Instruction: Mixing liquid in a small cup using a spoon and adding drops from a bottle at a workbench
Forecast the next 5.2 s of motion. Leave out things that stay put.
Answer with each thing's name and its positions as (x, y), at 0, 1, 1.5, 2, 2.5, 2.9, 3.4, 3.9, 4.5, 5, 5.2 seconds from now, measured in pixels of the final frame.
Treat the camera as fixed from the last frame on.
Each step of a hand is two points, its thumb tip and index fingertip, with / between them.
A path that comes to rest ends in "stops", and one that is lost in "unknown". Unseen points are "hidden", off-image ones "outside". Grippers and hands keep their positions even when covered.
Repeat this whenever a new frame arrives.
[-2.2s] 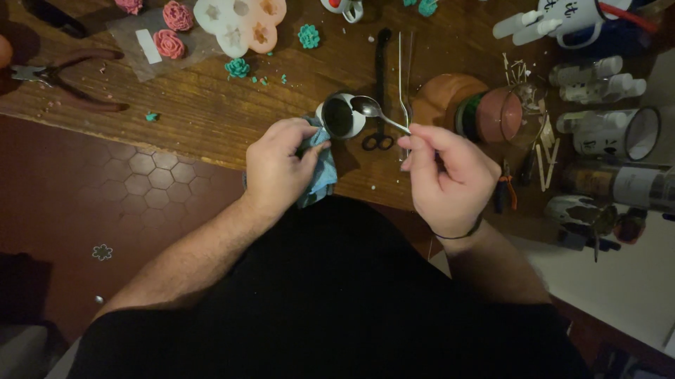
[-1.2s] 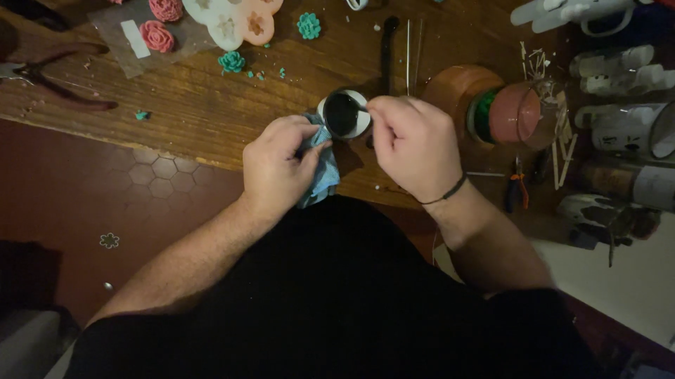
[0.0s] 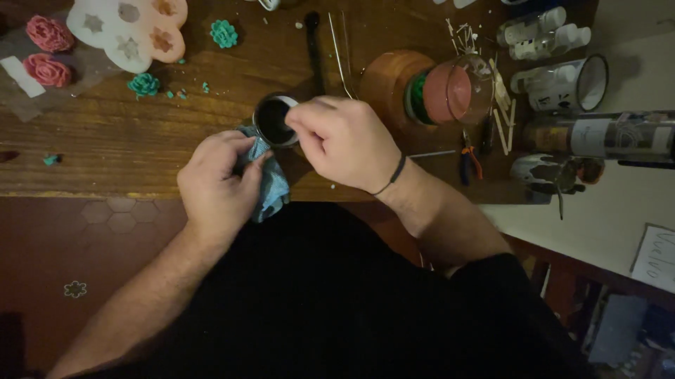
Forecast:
right hand: (297, 121)/(290, 124) (307, 108)/(294, 110) (306, 109)/(293, 109) (309, 104)/(296, 108) (308, 112)/(296, 112) (296, 118)/(284, 122) (294, 116)/(281, 123) (295, 116)/(283, 125) (305, 99)/(290, 105) (304, 101)/(293, 109) (303, 111)/(291, 118)

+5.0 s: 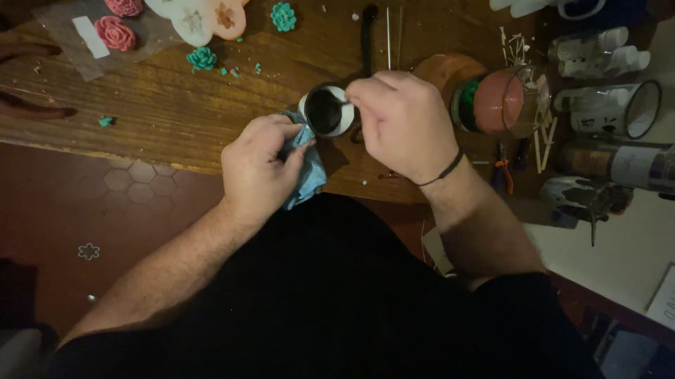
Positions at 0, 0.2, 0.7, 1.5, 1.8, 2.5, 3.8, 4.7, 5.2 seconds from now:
metal spoon: (344, 103) (340, 109) (338, 109) (345, 102) (337, 98) (349, 117) (348, 119) (347, 124) (354, 113)
left hand: (309, 141)/(303, 129) (307, 141)/(303, 128) (308, 140)/(301, 131) (308, 141)/(301, 131) (308, 139)/(301, 130) (308, 149)/(308, 137) stops
right hand: (361, 93)/(347, 99) (358, 103)/(344, 109) (361, 109)/(349, 112) (368, 98)/(352, 96) (363, 93)/(343, 94) (367, 122)/(358, 118) (365, 122)/(355, 118) (363, 126)/(355, 124) (374, 115)/(363, 113)

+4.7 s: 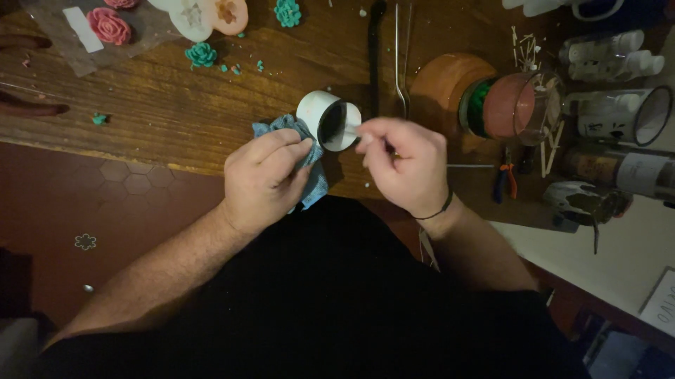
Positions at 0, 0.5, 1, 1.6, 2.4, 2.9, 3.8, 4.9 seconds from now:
white enamel mug with dark rim: (329, 120) (328, 121) (329, 118) (334, 112) (337, 114) (337, 113) (502, 185) (613, 110)
metal spoon: (352, 130) (360, 119) (363, 126) (411, 113) (405, 129) (380, 121) (600, 188) (655, 129)
blue cloth: (310, 168) (310, 169) (310, 168) (311, 168) (310, 169) (312, 171) (433, 215) (558, 143)
left hand: (312, 156)/(313, 145) (313, 156)/(313, 144) (312, 152)/(311, 141) (314, 144)/(309, 129) (316, 144)/(308, 130) (324, 146)/(310, 126) (454, 209)/(450, 191) (552, 132)/(589, 127)
right hand: (369, 132)/(360, 130) (380, 121)/(369, 119) (382, 123)/(371, 123) (443, 116)/(435, 112) (438, 138)/(432, 136) (407, 131)/(395, 126) (669, 209)/(667, 204) (672, 126)/outside

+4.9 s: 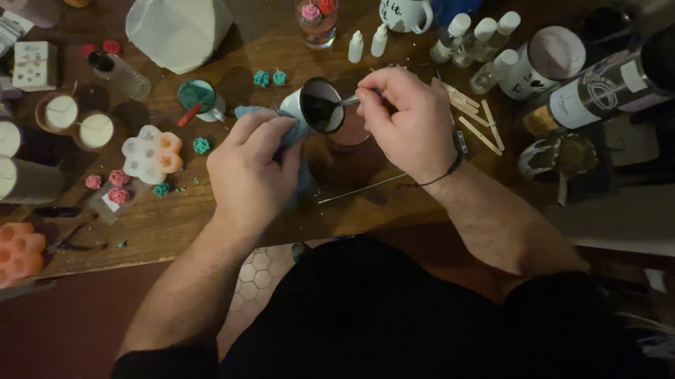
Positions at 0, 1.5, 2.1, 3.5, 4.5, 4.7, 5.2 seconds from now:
white enamel mug with dark rim: (314, 105) (310, 87) (285, 82) (285, 100) (311, 104) (312, 104) (317, 97)
metal spoon: (351, 100) (387, 88) (379, 113) (393, 102) (344, 99) (349, 107) (358, 96)
blue cloth: (294, 142) (296, 156) (275, 153) (272, 163) (290, 147) (291, 145) (296, 156)
left hand: (292, 137)/(292, 125) (295, 115)/(283, 104) (272, 114)/(254, 104) (275, 125)/(255, 120) (292, 134)/(287, 125) (295, 132)/(289, 124) (300, 125)/(286, 117)
right hand: (362, 91)/(364, 91) (411, 74)/(407, 77) (397, 101)/(394, 105) (417, 90)/(415, 88) (356, 89)/(354, 90) (359, 95)/(356, 99) (371, 81)/(369, 84)

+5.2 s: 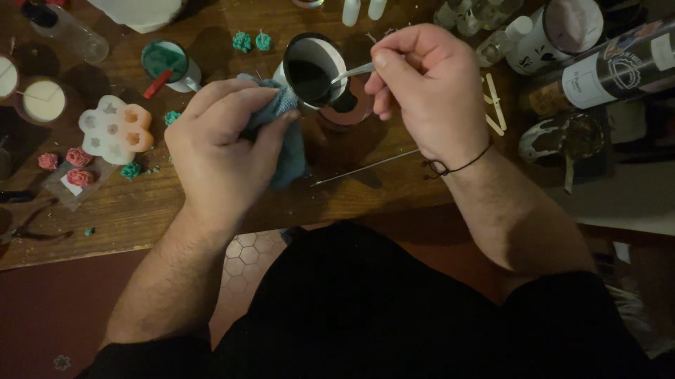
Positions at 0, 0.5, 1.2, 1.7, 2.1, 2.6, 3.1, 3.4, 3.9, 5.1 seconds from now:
white enamel mug with dark rim: (312, 71) (310, 69) (302, 60) (270, 69) (219, 142) (211, 174) (214, 175) (216, 167) (215, 169) (219, 126)
metal spoon: (360, 71) (366, 60) (394, 56) (389, 82) (380, 89) (377, 90) (367, 92) (363, 89) (364, 89) (259, 119)
blue cloth: (287, 142) (285, 142) (281, 136) (257, 144) (236, 198) (243, 214) (240, 214) (242, 210) (236, 210) (192, 176)
left hand: (291, 105)/(274, 95) (290, 103)/(272, 94) (287, 94)/(265, 85) (254, 106)/(233, 102) (210, 178)/(195, 172) (202, 201)/(189, 198) (204, 197)/(191, 192) (204, 190)/(191, 182) (203, 190)/(190, 181) (208, 156)/(193, 140)
right hand: (376, 53)/(373, 56) (396, 39)/(390, 43) (427, 39)/(423, 40) (415, 68)/(413, 68) (404, 75)/(400, 75) (400, 82)/(396, 79) (394, 95)/(379, 92) (392, 96)/(380, 88) (393, 96)/(382, 92) (281, 115)/(272, 110)

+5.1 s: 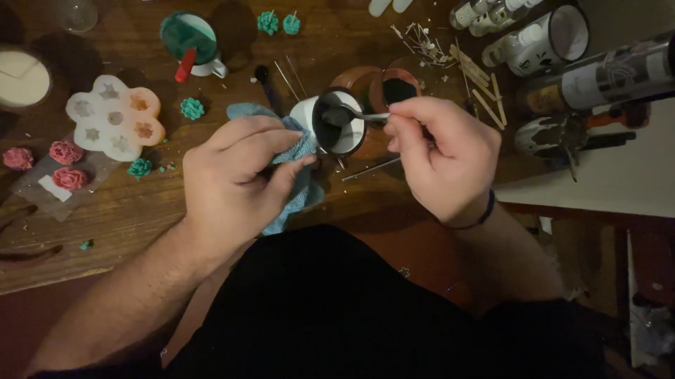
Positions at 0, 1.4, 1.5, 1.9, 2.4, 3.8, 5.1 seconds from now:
white enamel mug with dark rim: (330, 123) (396, 77) (398, 75) (352, 75) (273, 168) (275, 175) (281, 180)
metal spoon: (373, 117) (454, 71) (463, 68) (461, 72) (445, 86) (441, 78) (457, 84)
blue cloth: (295, 179) (364, 148) (365, 146) (343, 145) (311, 189) (298, 201) (295, 207)
left hand: (314, 156)/(299, 139) (378, 113)/(363, 101) (379, 109)/(366, 98) (337, 115)/(322, 105) (270, 194)/(252, 188) (265, 200)/(252, 193) (269, 205)/(256, 195)
right hand: (399, 114)/(394, 108) (489, 56)/(488, 57) (497, 54)/(497, 53) (493, 59)/(489, 59) (469, 75)/(466, 74) (473, 79)/(454, 75) (494, 87)/(477, 86)

